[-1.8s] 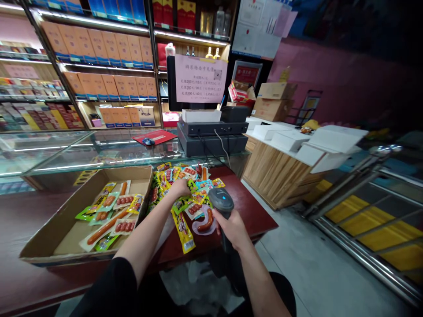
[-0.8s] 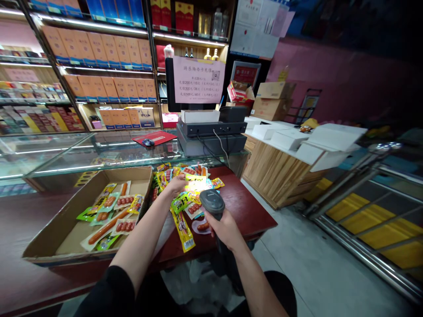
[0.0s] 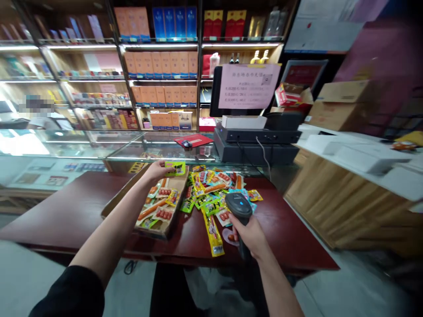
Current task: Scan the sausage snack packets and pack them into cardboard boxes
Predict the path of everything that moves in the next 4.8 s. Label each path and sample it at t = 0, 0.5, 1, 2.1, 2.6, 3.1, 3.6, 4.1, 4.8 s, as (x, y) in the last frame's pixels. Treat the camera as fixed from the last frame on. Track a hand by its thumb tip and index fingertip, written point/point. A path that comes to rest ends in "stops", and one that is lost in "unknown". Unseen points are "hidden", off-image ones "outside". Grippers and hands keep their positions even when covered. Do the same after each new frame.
gray handheld barcode scanner: (239, 207) (235, 207) (281, 222) (267, 230) (257, 222) (254, 213) (220, 188) (241, 180) (231, 182)
green sausage snack packet: (174, 167) (167, 198) stops
green sausage snack packet: hidden hidden hidden (222, 185) (231, 189) (228, 185) (171, 173) (158, 197) (158, 197)
small yellow snack packet: hidden hidden hidden hidden hidden hidden hidden (216, 189) (215, 178)
left hand: (178, 170)/(171, 167) (173, 170)/(165, 170) (223, 199)/(219, 194) (231, 197)/(225, 191) (233, 189)/(226, 185) (228, 186)/(224, 182) (171, 173)/(166, 171) (218, 197)/(220, 193) (219, 181)/(213, 179)
right hand: (226, 214)/(232, 222) (223, 212)/(228, 220) (266, 227)/(272, 238) (254, 236)/(259, 243) (246, 230)/(249, 233) (243, 221)/(245, 220) (212, 202)/(221, 205) (234, 190)/(239, 192) (225, 190)/(227, 185)

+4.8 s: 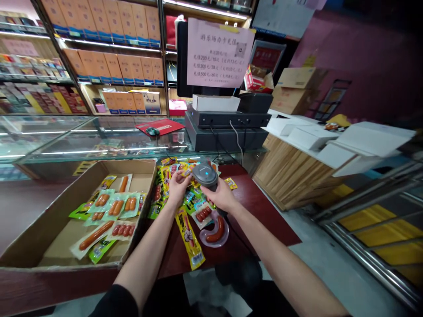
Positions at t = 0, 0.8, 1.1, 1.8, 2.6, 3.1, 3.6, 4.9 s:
gray handheld barcode scanner: (206, 176) (193, 180) (193, 180) (204, 190) (221, 191) (259, 211) (245, 214) (219, 201)
small yellow snack packet: (187, 172) (184, 163) (184, 164) (149, 163) hidden hidden hidden hidden
small yellow snack packet: hidden hidden hidden hidden hidden hidden (196, 205) (188, 169)
left hand: (192, 175)/(185, 173) (183, 171)/(178, 165) (183, 171)/(181, 164) (151, 168)/(146, 164) (124, 182)/(119, 178) (206, 215)/(205, 204) (204, 217)/(200, 209) (193, 169)/(184, 172)
right hand: (199, 187)/(201, 181) (185, 193)/(186, 187) (185, 193)/(188, 190) (188, 204)/(198, 210) (203, 203)/(211, 210) (244, 218)/(246, 228) (231, 227)/(236, 238) (212, 213)/(211, 205)

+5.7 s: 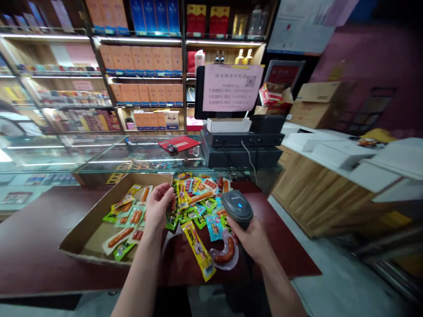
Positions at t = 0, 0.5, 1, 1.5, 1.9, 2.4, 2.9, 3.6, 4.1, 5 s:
gray handheld barcode scanner: (237, 208) (258, 227) (249, 222) (228, 185) (219, 178) (218, 181) (205, 177) (248, 192) (246, 192) (232, 200)
small blue snack packet: (215, 227) (215, 227) (215, 226) (210, 174) (207, 170) (198, 169) (124, 183) (135, 191) stops
long yellow sausage packet: (200, 197) (200, 197) (200, 197) (200, 197) (200, 197) (200, 197) (200, 197) (205, 196) (199, 183) (206, 168)
left hand: (174, 188)/(169, 186) (213, 225)/(210, 213) (214, 229)/(210, 218) (215, 178)/(211, 174) (215, 176)/(210, 171) (203, 174)/(199, 171) (134, 182)/(124, 176) (201, 203)/(200, 196) (200, 189)/(198, 184) (211, 168)/(207, 165)
right hand: (226, 217)/(229, 216) (248, 234)/(253, 241) (240, 231)/(241, 230) (220, 196)/(220, 193) (212, 189)/(214, 186) (211, 191)/(212, 189) (195, 188)/(203, 192) (235, 200)/(240, 206) (234, 201)/(239, 208) unknown

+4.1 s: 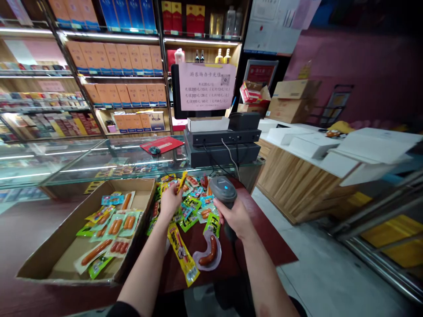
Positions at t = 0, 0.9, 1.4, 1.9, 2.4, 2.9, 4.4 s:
gray handheld barcode scanner: (223, 190) (209, 199) (202, 204) (178, 204) (212, 197) (232, 204) (196, 202)
long yellow sausage packet: (182, 184) (185, 169) (180, 168) (99, 199) (100, 214) stops
yellow sausage snack packet: hidden hidden hidden hidden hidden (191, 186) (178, 183)
left hand: (182, 191)/(181, 185) (188, 168)/(187, 166) (180, 169)/(178, 167) (87, 186)/(88, 182) (164, 178)/(162, 175) (194, 191)/(195, 183) (173, 184)/(168, 181)

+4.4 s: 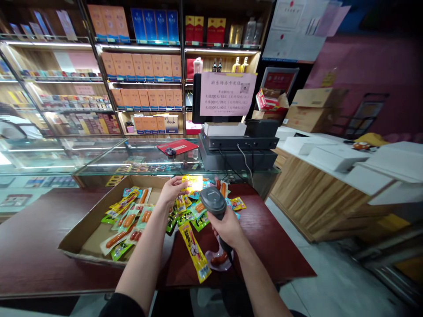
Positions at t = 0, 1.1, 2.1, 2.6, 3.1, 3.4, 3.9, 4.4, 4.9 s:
gray handheld barcode scanner: (213, 202) (192, 201) (262, 212) (245, 210) (213, 204) (214, 204) (217, 203) (196, 205) (222, 199)
yellow sausage snack packet: (192, 183) (129, 221) stops
blue mini sausage packet: hidden hidden (204, 185) (203, 186) (196, 186) (197, 187) (195, 186) (134, 207) (134, 207)
left hand: (191, 183)/(186, 181) (120, 185)/(116, 182) (210, 196)/(207, 187) (209, 192)/(204, 189) (193, 183)/(188, 180) (194, 187)/(189, 183) (192, 184)/(186, 181) (124, 183)/(121, 181) (175, 182)/(171, 179)
right hand: (205, 213)/(206, 209) (183, 214)/(189, 211) (251, 219)/(255, 225) (235, 219)/(238, 223) (206, 216)/(207, 214) (206, 215)/(209, 217) (206, 216)/(213, 215) (186, 218)/(192, 217) (209, 209)/(217, 216)

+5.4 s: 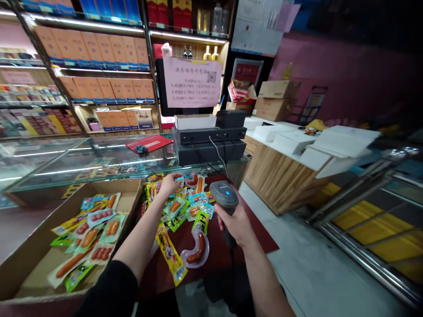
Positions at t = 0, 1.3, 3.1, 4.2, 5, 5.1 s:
gray handheld barcode scanner: (224, 195) (190, 208) hidden (188, 199) (181, 199) (181, 199)
small blue snack packet: (178, 180) (172, 191) (99, 216) stops
left hand: (181, 182)/(181, 177) (177, 196)/(173, 188) (166, 191)/(161, 185) (170, 179)/(162, 176) (169, 187)/(165, 181) (168, 187)/(163, 181)
right hand: (212, 205)/(218, 212) (181, 221)/(184, 216) unknown

